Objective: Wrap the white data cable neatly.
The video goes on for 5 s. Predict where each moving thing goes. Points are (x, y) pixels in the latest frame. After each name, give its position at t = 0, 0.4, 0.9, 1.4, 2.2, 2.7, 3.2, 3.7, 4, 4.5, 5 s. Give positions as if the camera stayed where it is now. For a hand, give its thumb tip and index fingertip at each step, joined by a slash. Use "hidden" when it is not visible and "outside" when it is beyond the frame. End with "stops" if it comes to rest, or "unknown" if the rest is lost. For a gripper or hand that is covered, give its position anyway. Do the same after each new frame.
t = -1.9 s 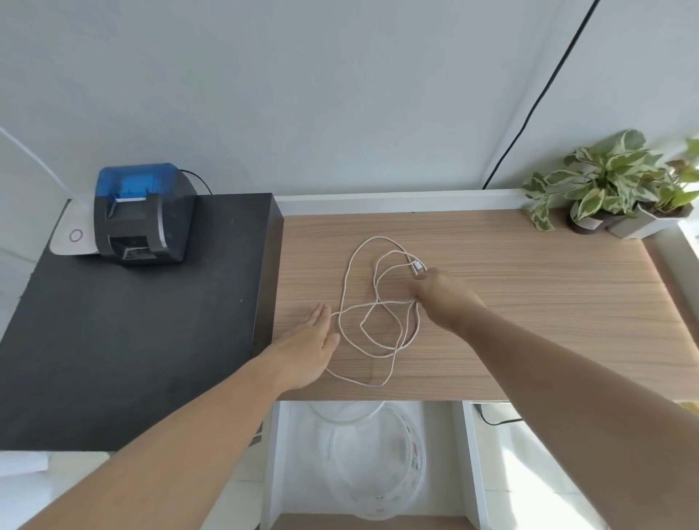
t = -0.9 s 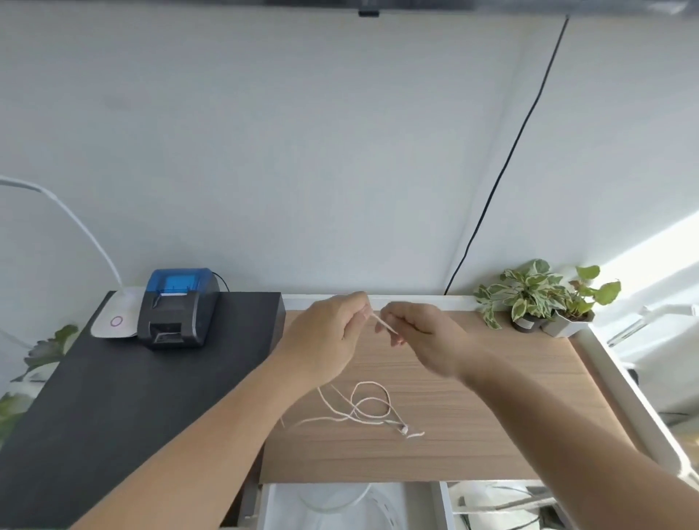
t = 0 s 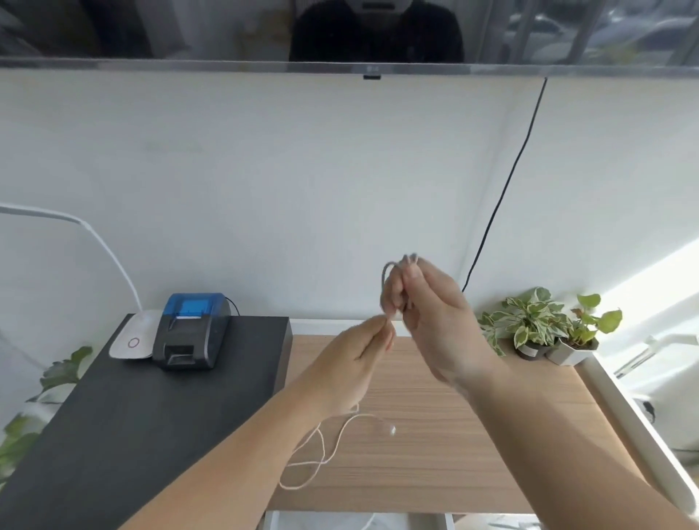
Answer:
white data cable: (377, 344) (374, 343) (376, 357) (375, 319) (392, 313) (413, 252) (391, 328) (421, 307) (456, 234) (410, 320) (425, 309)
left hand: (389, 326)/(391, 358) (375, 290)/(380, 315) (371, 310)/(371, 330) (375, 321)/(391, 329) (384, 285)/(368, 332) (404, 350)/(407, 384) (342, 326)/(366, 345) (390, 302)/(374, 327) (427, 336)/(403, 383) (385, 236)/(352, 274) (403, 254)/(377, 302)
right hand: (403, 267)/(397, 297) (403, 284)/(401, 319) (399, 319)/(409, 356) (411, 259)/(416, 292) (397, 296)/(393, 336) (444, 198)/(421, 231) (390, 321)/(424, 343) (451, 253)/(473, 302) (479, 204)/(452, 222) (428, 283)/(397, 349) (426, 287)/(412, 330)

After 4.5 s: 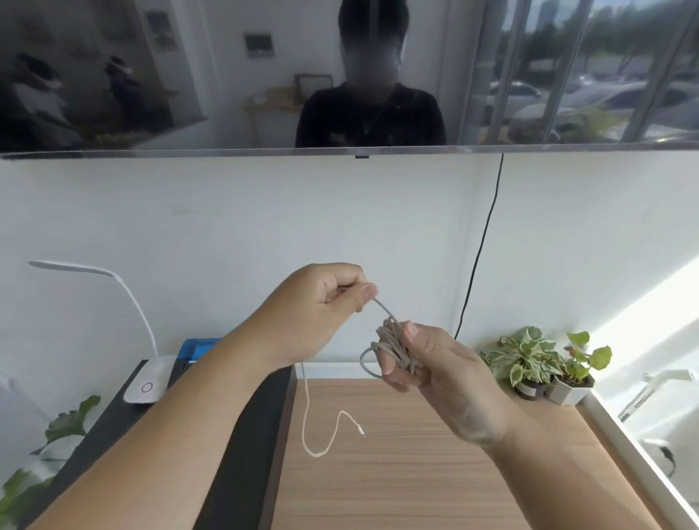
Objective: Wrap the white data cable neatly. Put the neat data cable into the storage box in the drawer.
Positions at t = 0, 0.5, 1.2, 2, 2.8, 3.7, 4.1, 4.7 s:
white data cable: (390, 344) (401, 334) (412, 356) (397, 402) outside outside outside outside
left hand: (371, 281)/(346, 311) (386, 294)/(365, 333) (379, 331)/(360, 358) (396, 372)/(373, 393) outside outside outside outside
right hand: (403, 316)/(384, 372) (406, 320)/(397, 357) (427, 342)/(408, 385) (387, 404)/(382, 423) outside outside outside outside

